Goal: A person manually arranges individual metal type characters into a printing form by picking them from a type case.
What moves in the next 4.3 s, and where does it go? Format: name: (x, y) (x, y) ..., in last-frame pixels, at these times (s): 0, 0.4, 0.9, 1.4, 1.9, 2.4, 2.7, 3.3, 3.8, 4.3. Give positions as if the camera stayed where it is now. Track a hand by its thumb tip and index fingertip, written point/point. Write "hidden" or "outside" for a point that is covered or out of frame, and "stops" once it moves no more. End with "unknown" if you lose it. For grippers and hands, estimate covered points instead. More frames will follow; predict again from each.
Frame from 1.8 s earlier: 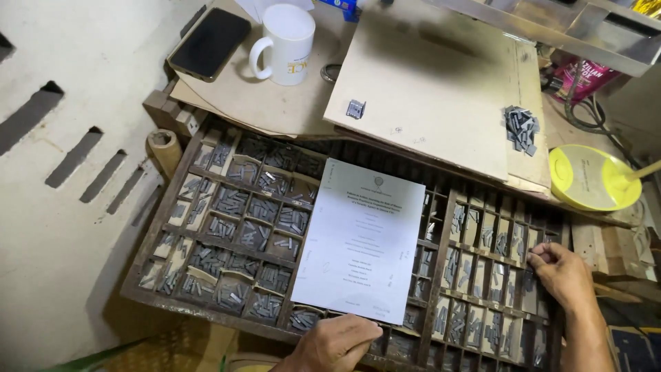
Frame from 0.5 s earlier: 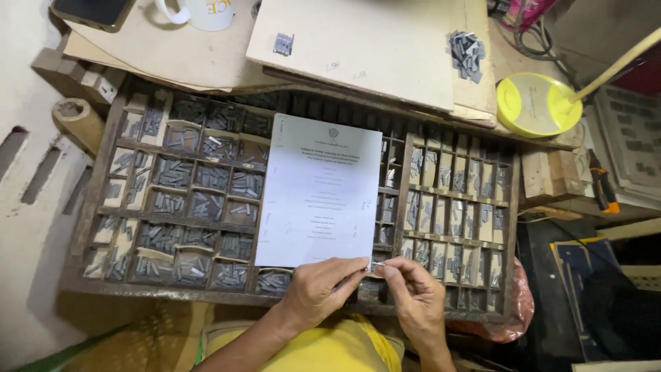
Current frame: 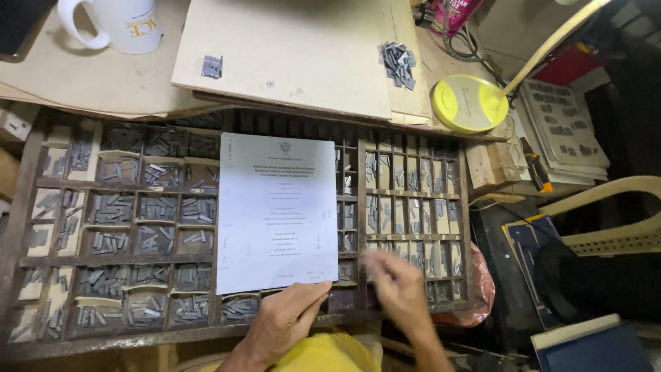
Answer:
left hand: (323, 303)/(328, 283) (320, 304)/(325, 290) (319, 296)/(321, 284) (360, 290)/(358, 269) (365, 300)/(363, 274) (355, 310)/(364, 278) (321, 306)/(334, 292) (319, 297)/(326, 288) (324, 287)/(324, 272) (353, 286)/(363, 269)
right hand: (371, 263)/(361, 256) (385, 226)/(388, 215) (395, 250)/(393, 253) (391, 279)/(385, 277) (373, 287)/(369, 278) (355, 297)/(350, 300) (395, 223)/(390, 214) (374, 179)/(372, 175) (394, 232)/(391, 221) (372, 268)/(364, 269)

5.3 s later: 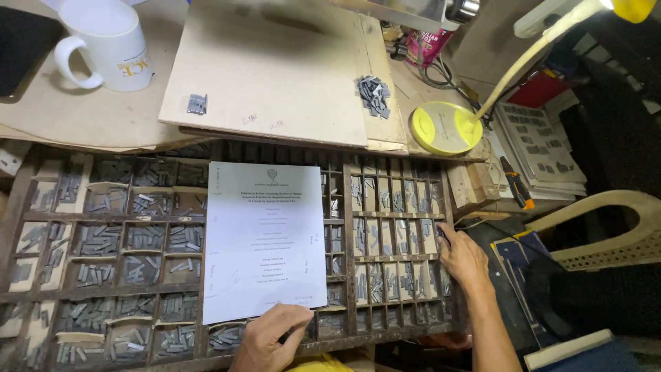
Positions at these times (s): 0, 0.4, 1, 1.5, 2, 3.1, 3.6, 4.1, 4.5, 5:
short row of metal type: hidden hidden hidden hidden (358, 308) (344, 317) (345, 318) (338, 317) stops
left hand: (307, 329)/(313, 312) (304, 326)/(311, 313) (303, 319)/(304, 303) (323, 318)/(319, 299) (354, 321)/(355, 302) (346, 328)/(347, 301) (347, 329)/(347, 301) (336, 318)/(336, 314) (329, 324)/(332, 298) (333, 329)/(337, 301)
right hand: (441, 240)/(440, 224) (444, 239)/(444, 238) (452, 239)/(451, 236) (439, 273)/(438, 261) (374, 315)/(370, 299) (358, 322)/(345, 318) (358, 324)/(346, 320) (335, 321)/(335, 312) (342, 326)/(338, 317) (340, 331)/(337, 317)

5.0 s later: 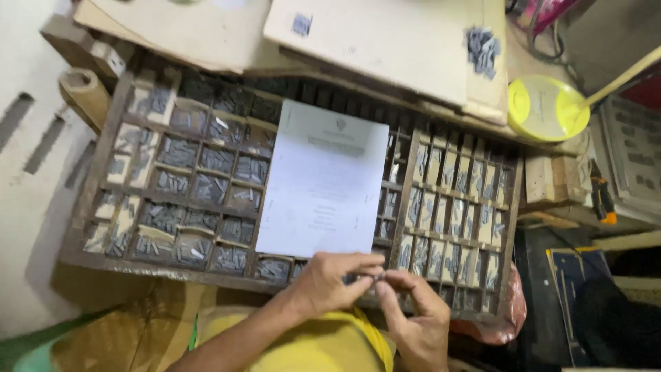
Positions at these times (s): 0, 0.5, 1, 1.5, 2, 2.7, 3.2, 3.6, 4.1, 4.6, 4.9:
short row of metal type: (376, 277) (356, 216) (317, 31) (312, 32) (306, 29) (315, 33) stops
thin metal spacer: hidden hidden hidden hidden hidden hidden (485, 80) (428, 63) (337, 36) (322, 33) (329, 38)
left hand: (375, 285)/(384, 260) (328, 238)/(325, 203) (281, 82)/(275, 6) (286, 81)/(290, 14) (291, 80)/(298, 21) (286, 78)/(296, 17) (285, 79)/(293, 20) (277, 76)/(294, 19) stops
right hand: (382, 287)/(382, 274) (366, 203)/(366, 204) (321, 40)/(327, 50) (312, 41)/outside (305, 44)/outside (383, 39)/outside (487, 90)/(495, 76) (392, 55)/(387, 45) (334, 38)/(334, 44) (325, 35)/(327, 39) (330, 10)/(325, 31)

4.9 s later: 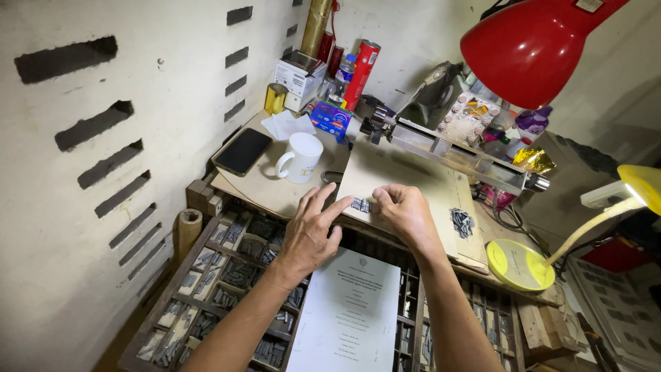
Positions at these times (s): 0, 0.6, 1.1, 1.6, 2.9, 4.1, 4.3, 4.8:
left hand: (334, 226)/(352, 197) (314, 258)/(313, 224) (158, 346)/(161, 343) (152, 353)/(174, 329) outside/(380, 369) outside outside outside
right hand: (374, 194)/(369, 203) (415, 291)/(413, 293) unknown

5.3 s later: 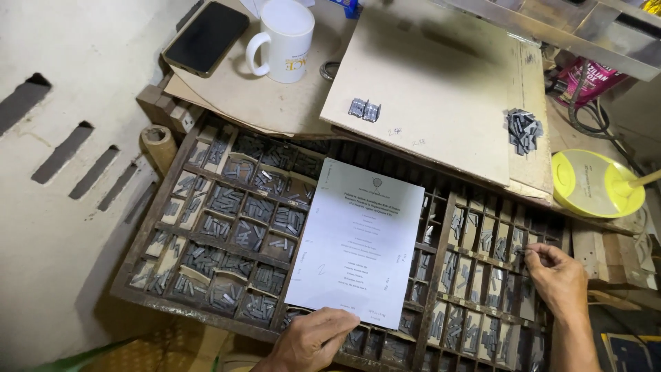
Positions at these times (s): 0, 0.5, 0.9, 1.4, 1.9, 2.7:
small metal type piece: hidden hidden hidden (407, 332) (390, 322) (391, 334)
small metal type piece: (522, 252) (464, 289) (429, 316) (413, 331) (407, 328) (394, 335)
left hand: (346, 336)/(356, 315) (360, 331)/(362, 305) (385, 323)/(388, 303) (400, 340)/(409, 321) (388, 334)/(393, 310) (382, 350)/(391, 333)
right hand: (530, 255)/(528, 249) (469, 295)/(470, 287) (435, 327)/(439, 308) (415, 343)/(420, 324) (420, 332)/(420, 318) (394, 346)/(390, 330)

